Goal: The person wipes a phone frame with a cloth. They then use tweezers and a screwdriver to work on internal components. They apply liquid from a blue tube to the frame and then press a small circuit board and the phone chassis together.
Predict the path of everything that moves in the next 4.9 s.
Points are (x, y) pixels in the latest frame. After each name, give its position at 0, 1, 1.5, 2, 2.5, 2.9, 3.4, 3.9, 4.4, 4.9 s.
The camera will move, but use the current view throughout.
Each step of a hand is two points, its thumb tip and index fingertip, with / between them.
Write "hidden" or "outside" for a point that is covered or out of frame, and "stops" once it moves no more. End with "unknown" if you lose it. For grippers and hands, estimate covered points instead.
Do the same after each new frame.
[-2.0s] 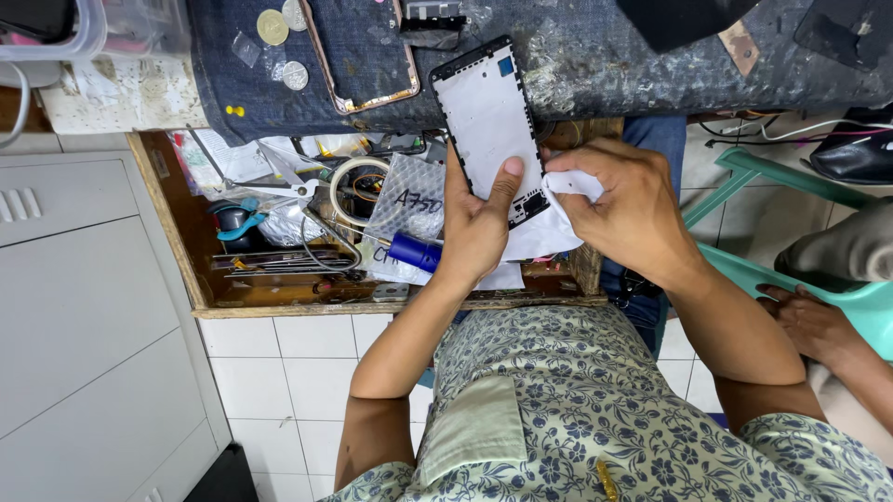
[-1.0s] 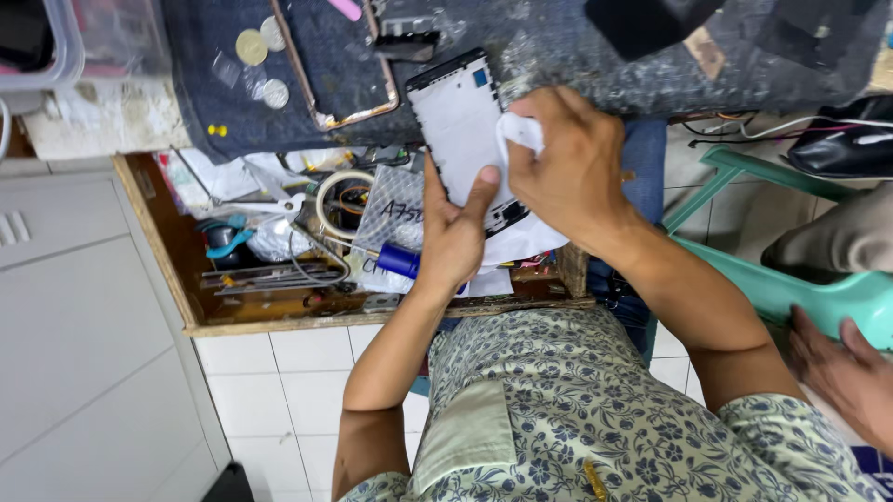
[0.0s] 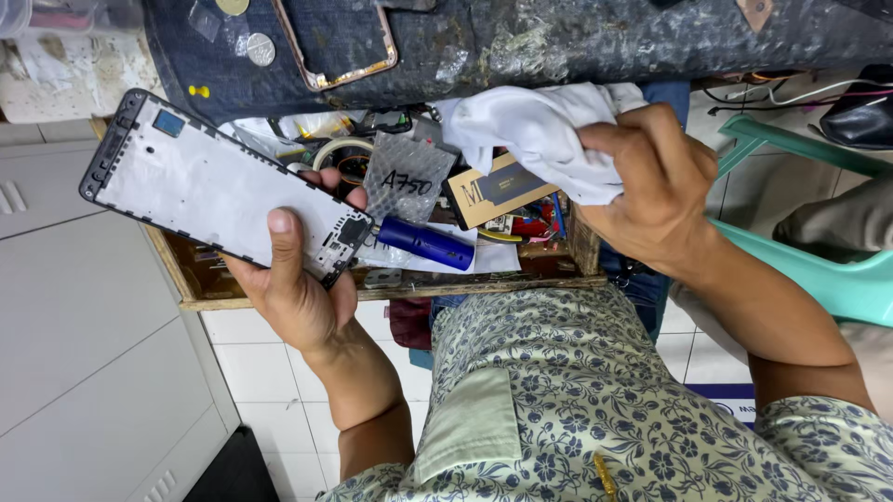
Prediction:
black phone frame with white backing: (226, 188) (9, 324) (57, 298) (104, 252) (91, 258) (110, 250) (133, 238) (247, 182) (322, 164) (357, 156)
white cloth: (544, 135) (500, 132) (427, 206) (383, 232) (580, 132) (543, 114) (547, 119) (491, 193) (533, 214) (533, 214)
left hand: (277, 210)/(250, 172) (61, 331)/(45, 290) (108, 304)/(89, 263) (154, 266)/(123, 225) (146, 268)/(112, 226) (164, 262)/(139, 221) (185, 252)/(154, 214) (290, 202)/(287, 162) (367, 188)/(362, 150) (397, 178)/(400, 145)
right hand: (550, 151)/(591, 125) (525, 207)/(524, 170) (439, 290)/(425, 276) (440, 276)/(415, 245) (673, 135)/(691, 130) (497, 186)/(477, 159) (511, 196)/(493, 176) (500, 167)/(459, 142) (480, 170)/(489, 164) (542, 174)/(517, 173)

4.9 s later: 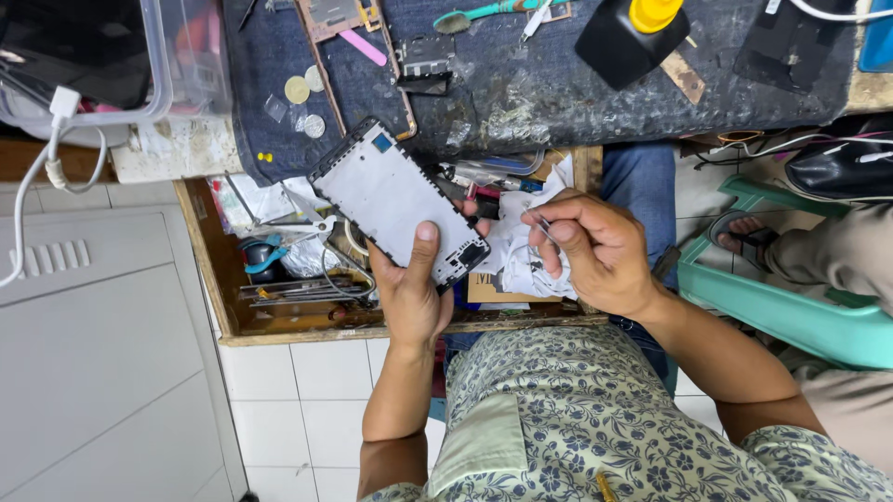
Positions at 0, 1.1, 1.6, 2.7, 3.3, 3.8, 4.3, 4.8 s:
black phone frame with white backing: (399, 205) (466, 121) (466, 122) (502, 171) (509, 178) stops
metal tweezers: (547, 229) (555, 176) (548, 163) (560, 192) (554, 174) (553, 170) (527, 121) (558, 132)
left hand: (432, 224)/(435, 197) (500, 146)/(472, 116) (498, 146)/(471, 115) (527, 193)/(496, 160) (533, 199)/(505, 167) stops
right hand: (556, 224)/(534, 223) (564, 183)/(553, 166) (557, 163)/(545, 152) (572, 196)/(566, 182) (564, 180)/(558, 165) (561, 174)/(555, 159) (537, 122)/(533, 111) (540, 139)/(539, 112)

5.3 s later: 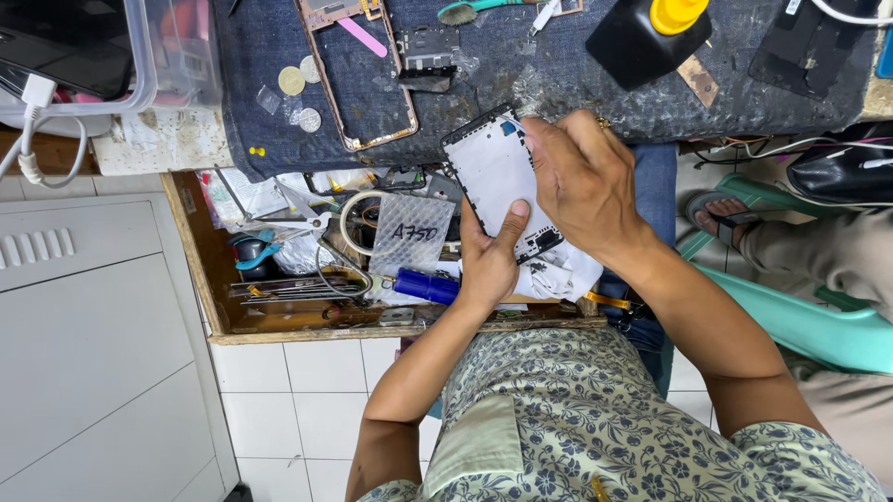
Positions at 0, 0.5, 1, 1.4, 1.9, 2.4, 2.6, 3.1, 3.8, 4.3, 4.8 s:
black phone frame with white backing: (500, 181) (501, 183) (499, 184) (500, 182) (497, 186) (499, 185) (496, 185) (491, 177) (515, 233) (454, 215) (499, 235)
white cloth: (558, 272) (558, 272) (558, 272) (558, 272) (558, 272) (558, 272) (558, 272) (558, 272) (558, 272) (541, 239) (558, 279)
metal tweezers: (522, 128) (537, 164) (551, 196) (564, 262) (563, 245) (556, 225) (550, 207) (538, 177) (587, 213) (589, 238) (582, 229)
left hand: (521, 203)/(496, 169) (522, 207)/(494, 169) (525, 206)/(500, 172) (522, 204)/(507, 174) (521, 205)/(508, 174) (519, 207)/(504, 175) (519, 205)/(498, 171) (514, 202)/(492, 169) (531, 260)/(517, 224) (475, 239)/(454, 210) (513, 256)/(499, 221)
right hand: (533, 144)/(527, 119) (539, 143)/(540, 117) (561, 223)/(562, 199) (579, 267)/(579, 255) (571, 256)/(572, 238) (562, 248)/(565, 229) (556, 234)/(557, 215) (544, 203)/(546, 184) (555, 215)/(560, 206) (558, 248)/(566, 235) (535, 227)/(546, 226)

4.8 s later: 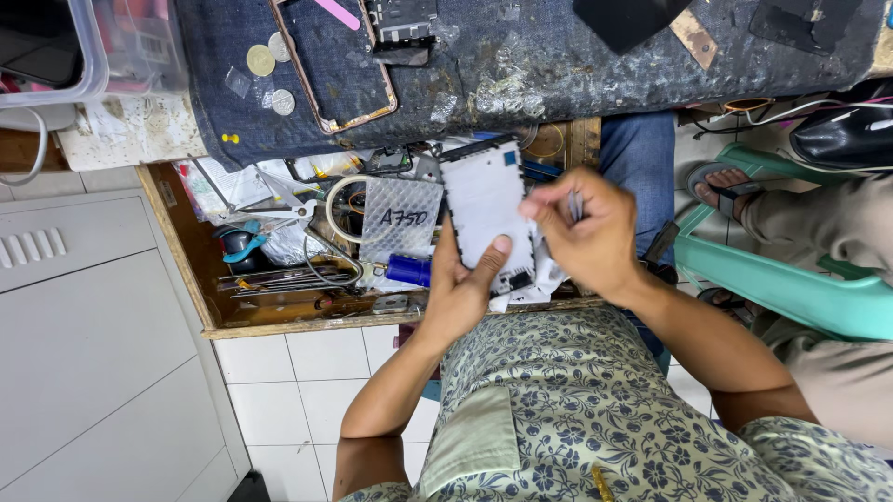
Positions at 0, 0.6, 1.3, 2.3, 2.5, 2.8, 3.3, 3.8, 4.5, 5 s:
black phone frame with white backing: (488, 216) (498, 208) (501, 177) (504, 177) (503, 178) (501, 177) (500, 177) (494, 174) (531, 206) (535, 230)
white cloth: (544, 265) (560, 248) (545, 254) (559, 240) (550, 226) (560, 240) (553, 245) (557, 233) (635, 203) (638, 206)
metal tweezers: (575, 208) (610, 200) (595, 180) (589, 136) (587, 227) (584, 157) (562, 180) (602, 210) (623, 178) (666, 189)
left hand: (503, 238)/(488, 201) (516, 233)/(499, 192) (516, 202)/(500, 164) (521, 202)/(504, 162) (520, 199)/(504, 161) (519, 198)/(500, 158) (518, 197)/(493, 155) (510, 197)/(491, 156) (543, 233)/(530, 186) (549, 262)/(538, 211)
right hand: (526, 207)/(537, 206) (554, 206)/(562, 198) (542, 203)/(550, 195) (550, 123)/(558, 126) (551, 215)/(557, 212) (551, 145)/(552, 145) (541, 166)/(551, 162) (562, 216)/(568, 205) (576, 185)/(587, 141) (623, 182)/(612, 173)

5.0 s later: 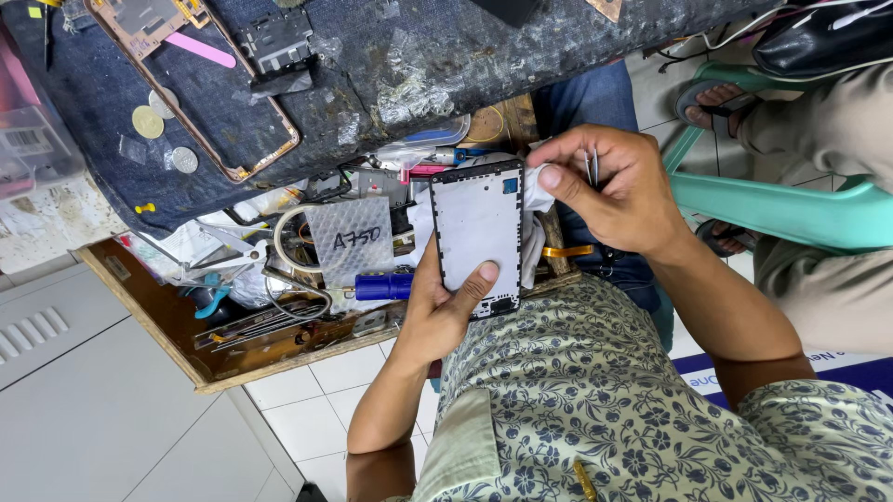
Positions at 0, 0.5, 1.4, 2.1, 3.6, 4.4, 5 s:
black phone frame with white backing: (476, 237) (450, 193) (455, 193) (450, 193) (454, 193) (452, 195) (468, 234)
metal tweezers: (592, 167) (530, 161) (483, 119) (483, 115) (483, 122) (541, 132) (559, 147)
left hand: (496, 268)/(476, 216) (469, 215)/(468, 176) (479, 215)/(466, 181) (471, 216)/(478, 183) (479, 214)/(472, 181) (479, 219)/(477, 187) (483, 264)/(480, 226)
right hand: (545, 171)/(536, 162) (505, 153)/(505, 125) (493, 143)/(490, 122) (505, 131)/(493, 114) (497, 144)/(494, 121) (507, 137)/(516, 120) (518, 174)/(515, 167)

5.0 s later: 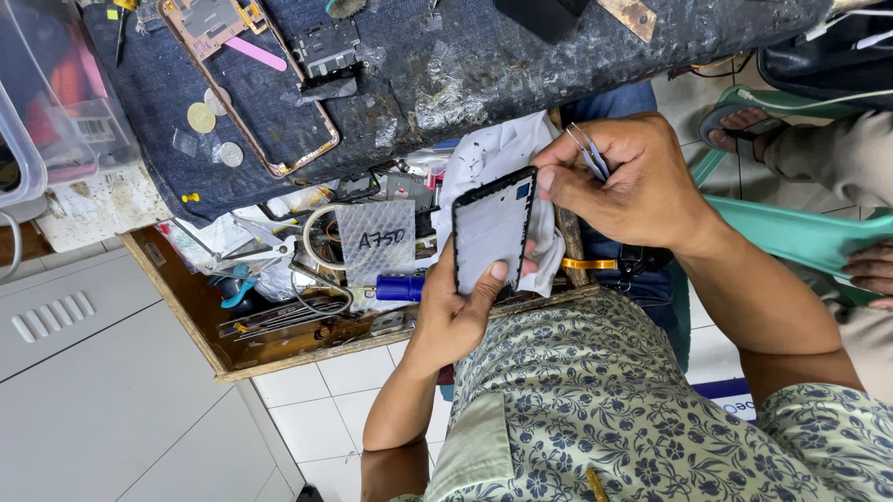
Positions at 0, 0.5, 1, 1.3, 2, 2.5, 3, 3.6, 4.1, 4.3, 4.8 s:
black phone frame with white backing: (493, 231) (499, 231) (501, 233) (487, 239) (478, 196) (479, 196) (476, 194) (476, 195) (475, 196) (477, 194) (479, 211)
metal tweezers: (587, 151) (566, 146) (570, 170) (592, 158) (504, 132) (513, 123) (508, 119) (509, 122) (515, 127) (513, 124) (562, 133)
left hand: (506, 262)/(505, 225) (504, 258)/(499, 226) (502, 257)/(495, 221) (506, 263)/(511, 227) (495, 216)/(501, 182) (495, 219)/(506, 185) (495, 217)/(503, 183) (493, 216)/(502, 183) (494, 217)/(502, 184) (494, 217)/(501, 181) (494, 237)/(494, 198)
right hand: (546, 175)/(543, 168) (538, 177)/(548, 166) (540, 174)/(569, 180) (550, 158)/(556, 170) (529, 141)/(512, 120) (539, 128)/(522, 111) (535, 127)/(521, 112) (538, 126)/(521, 112) (543, 127)/(524, 116) (538, 127)/(524, 113) (525, 160)/(526, 121)

